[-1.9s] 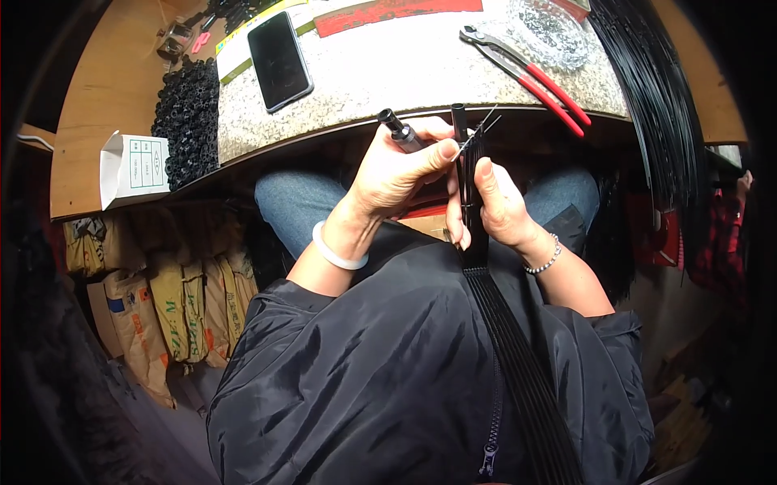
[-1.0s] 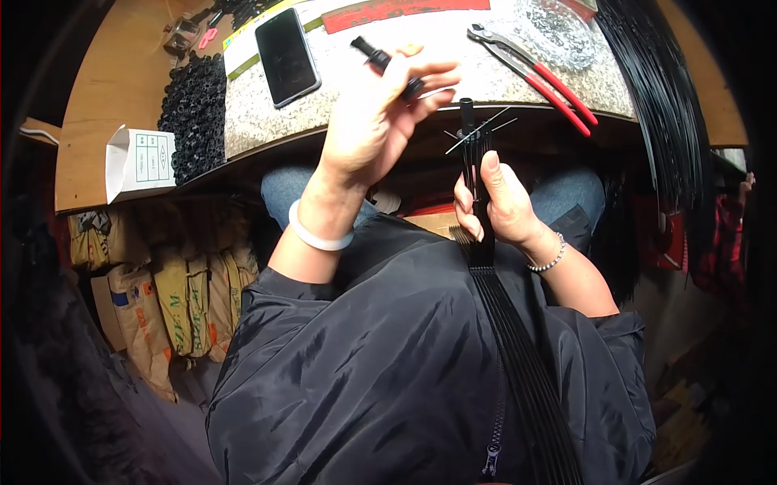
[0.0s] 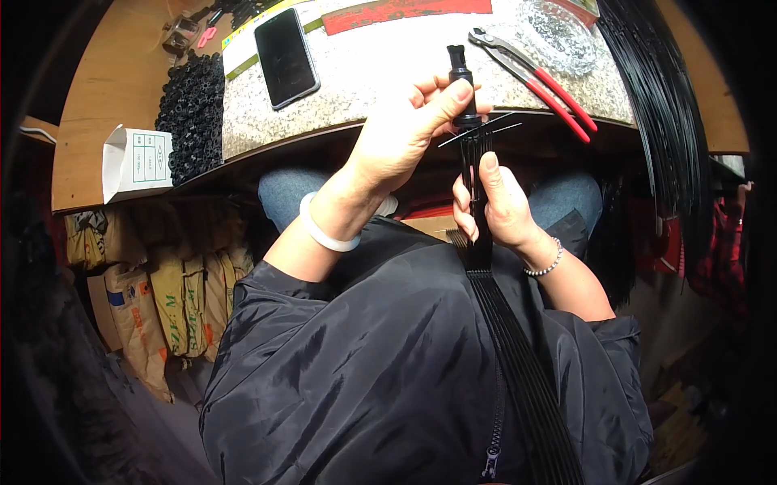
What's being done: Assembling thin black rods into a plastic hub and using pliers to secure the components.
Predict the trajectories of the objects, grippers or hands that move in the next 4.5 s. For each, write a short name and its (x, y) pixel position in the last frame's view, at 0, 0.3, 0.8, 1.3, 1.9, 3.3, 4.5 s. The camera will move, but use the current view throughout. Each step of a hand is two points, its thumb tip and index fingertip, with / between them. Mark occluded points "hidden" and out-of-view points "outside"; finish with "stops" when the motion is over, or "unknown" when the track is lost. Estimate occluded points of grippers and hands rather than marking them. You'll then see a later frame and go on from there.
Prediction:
black tubular plastic hub: (461, 85) (464, 82) (460, 81) (465, 88) (477, 95) (473, 13) (451, 42)
bundle of thin black rods: (490, 297) (490, 297) (490, 297) (490, 294) (489, 298) (479, 114) (450, 141)
left hand: (463, 85)/(475, 84) (461, 84)/(476, 75) (466, 105)/(484, 107) (469, 112)/(488, 116) (479, 162)/(489, 117) (405, 54)/(451, 35) (451, 92)/(448, 66)

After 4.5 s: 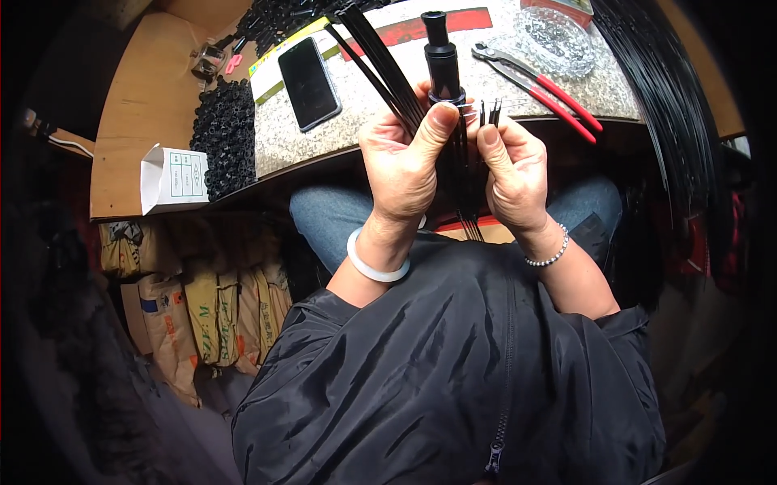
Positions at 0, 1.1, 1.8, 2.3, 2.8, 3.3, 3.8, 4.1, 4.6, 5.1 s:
red-handled pliers: (538, 84) (538, 84) (538, 84) (538, 84) (538, 84) (538, 84) (538, 84) (538, 84) (523, 77) (500, 125)
black tubular plastic hub: (442, 63) (434, 69) (431, 71) (433, 75) (414, 54) (377, 71) (389, 68) (393, 73) (326, 73) (344, 59)
bundle of thin black rods: (452, 152) (451, 155) (451, 157) (452, 159) (435, 141) (410, 134) (416, 139) (415, 142) (373, 129) (379, 119)
left hand: (446, 108)/(444, 85) (449, 114)/(440, 86) (445, 119)/(449, 88) (434, 124)/(452, 90) (393, 99)/(446, 66) (453, 94)/(466, 84) (451, 99)/(457, 90) (451, 94)/(455, 71) (406, 89)/(416, 61) (403, 85)/(412, 66)
right hand: (474, 139)/(461, 126) (462, 131)/(450, 126) (460, 129)/(454, 124) (463, 120)/(454, 117) (440, 159)/(433, 129) (438, 201)/(461, 113) (449, 132)/(457, 117) (458, 122)/(465, 125) (550, 101)/(562, 95) (554, 171)/(551, 126)

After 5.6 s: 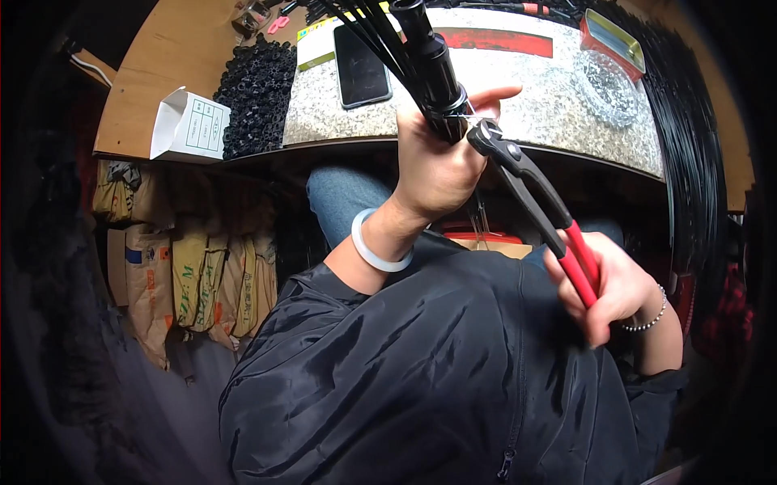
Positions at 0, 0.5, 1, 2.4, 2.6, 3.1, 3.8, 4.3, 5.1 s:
red-handled pliers: (543, 212) (544, 190) (543, 217) (608, 133) (597, 98) (577, 71) (589, 139) (576, 141) (558, 209)
black tubular plastic hub: (431, 63) (436, 65) (447, 80) (453, 45) (483, 61) (509, 91) (432, 48) (456, 49) (478, 78)
bundle of thin black rods: (449, 133) (449, 139) (453, 149) (463, 120) (483, 134) (494, 151) (446, 118) (460, 120) (472, 147)
left hand: (501, 115)/(504, 87) (493, 124)/(504, 96) (494, 134)/(509, 102) (508, 107)/(525, 87) (525, 113)/(536, 94) (527, 149)/(549, 110) (480, 92)/(497, 78) (492, 94)/(508, 83) (517, 131)/(530, 100)
right hand: (568, 328)/(566, 265) (567, 261)/(569, 195) (565, 289)/(557, 245) (596, 190)/(601, 172) (549, 174)/(557, 153) (516, 160)/(521, 134) (609, 190)/(612, 159) (620, 185)/(641, 179) (567, 313)/(558, 229)

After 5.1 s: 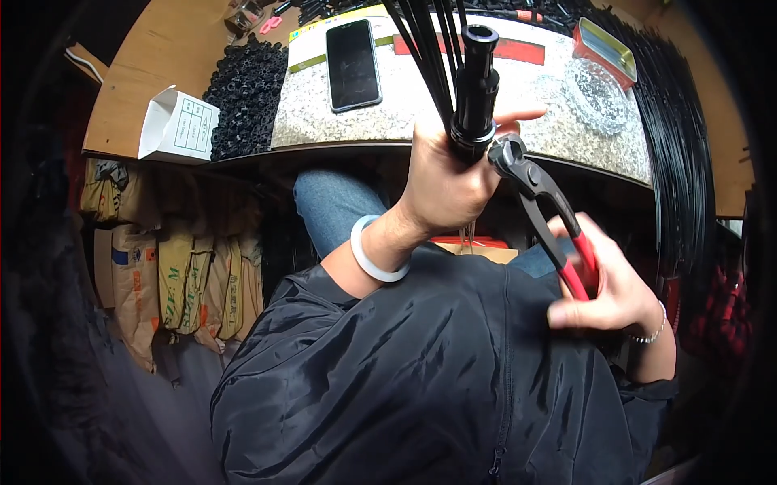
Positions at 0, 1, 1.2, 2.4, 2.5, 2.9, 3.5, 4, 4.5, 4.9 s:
red-handled pliers: (549, 218) (552, 197) (553, 191) (588, 85) (591, 80) (649, 102) (658, 145) (596, 244) (606, 276) (575, 298)
black tubular plastic hub: (476, 87) (481, 83) (484, 87) (440, 56) (443, 57) (506, 92) (504, 106) (491, 101) stops
bundle of thin black rods: (466, 155) (473, 147) (474, 151) (458, 127) (460, 127) (492, 157) (492, 172) stops
left hand: (513, 141)/(527, 111) (503, 150)/(541, 123) (505, 146)/(541, 122) (508, 108)/(524, 83) (508, 110)/(524, 84) (538, 139)/(552, 119) (537, 152)/(551, 137) (533, 152)/(541, 128) (537, 146)/(554, 116) (545, 161)/(553, 111)
right hand: (555, 320)/(548, 237) (570, 254)/(555, 186) (574, 240)/(557, 183) (607, 109)/(619, 109) (606, 105)/(618, 108) (603, 93)/(603, 92) (559, 142)/(553, 122) (552, 145)/(564, 122) (537, 166)/(561, 147) (513, 176)/(536, 150)

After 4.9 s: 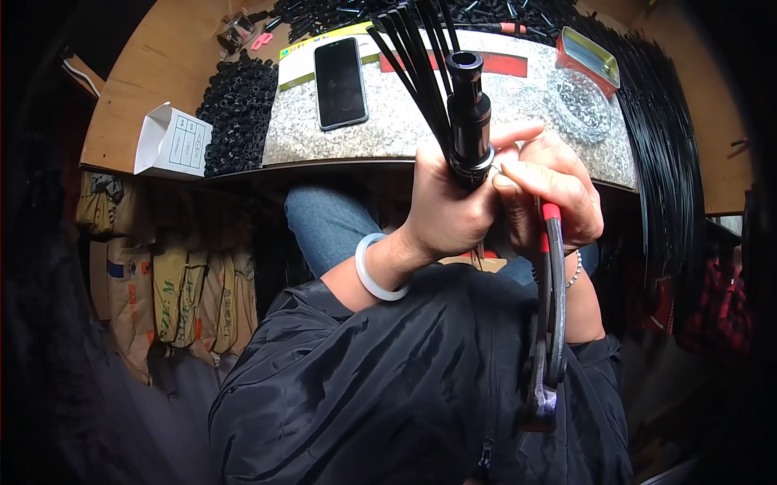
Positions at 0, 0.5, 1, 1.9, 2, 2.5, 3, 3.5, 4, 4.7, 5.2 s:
red-handled pliers: (550, 303) (549, 294) (554, 292) (533, 181) (538, 179) (553, 176) (532, 184) (547, 176) (510, 126) (535, 132) (535, 132)
black tubular plastic hub: (469, 113) (468, 111) (469, 111) (431, 79) (430, 77) (448, 84) (435, 77) (464, 86) (276, 90) hidden hidden
bundle of thin black rods: (467, 181) (468, 179) (468, 180) (442, 151) (441, 151) (444, 157) (440, 152) (438, 154) (368, 164) (586, 236) (542, 202)
left hand: (521, 173)/(528, 124) (519, 172)/(526, 128) (519, 175)/(528, 141) (479, 134)/(500, 108) (481, 138)/(499, 109) (473, 142)/(500, 135) (479, 138)/(506, 122) (469, 129)/(496, 111) (352, 83)/(379, 66) (283, 135)/(267, 126) (232, 135)/(224, 130)
right hand: (487, 190)/(507, 165) (483, 182)/(503, 160) (480, 184)/(501, 158) (549, 236)/(531, 194) (556, 235)/(537, 190) (567, 219)/(599, 228) (547, 223)/(545, 222) (562, 214)/(583, 218) (535, 165)/(536, 133) (543, 244)/(523, 226) (493, 220)/(499, 191)

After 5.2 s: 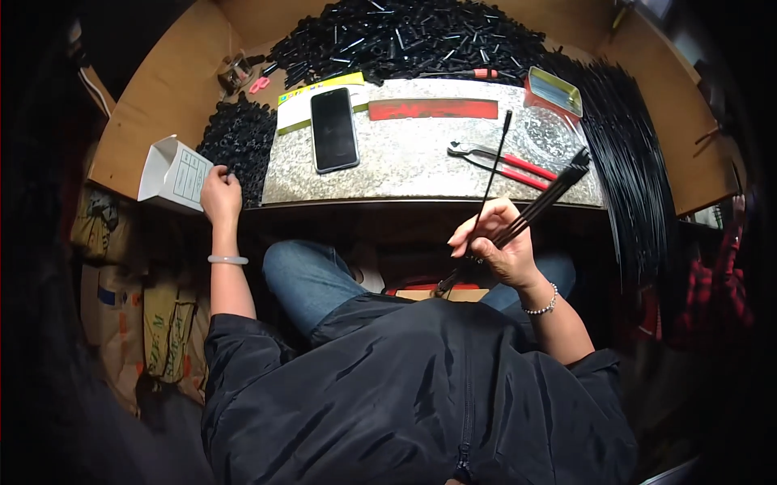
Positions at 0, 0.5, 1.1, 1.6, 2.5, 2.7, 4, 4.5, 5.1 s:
bundle of thin black rods: (515, 226) (522, 238) (505, 297) (529, 269) (548, 238) (547, 236) (531, 209) (525, 212) (520, 211)
small black notched ring: (227, 177) hidden hidden hidden hidden hidden (545, 127) (548, 129) (547, 135)
left hand: (232, 174)/(224, 169) (489, 176)/(499, 150) (450, 180)/(458, 158) (488, 212)/(498, 197) (503, 216)/(512, 202) (505, 217)/(513, 203) (549, 128)/(554, 86) (530, 115)/(547, 95) (527, 136)/(547, 111)
right hand: (473, 245)/(477, 221) (472, 258)/(483, 244) (643, 349)/(621, 346) (631, 299)/(657, 246) (597, 246)/(536, 199) (595, 241)/(534, 195) (536, 216)/(524, 183) (531, 211)/(519, 186) (523, 207)/(515, 187)

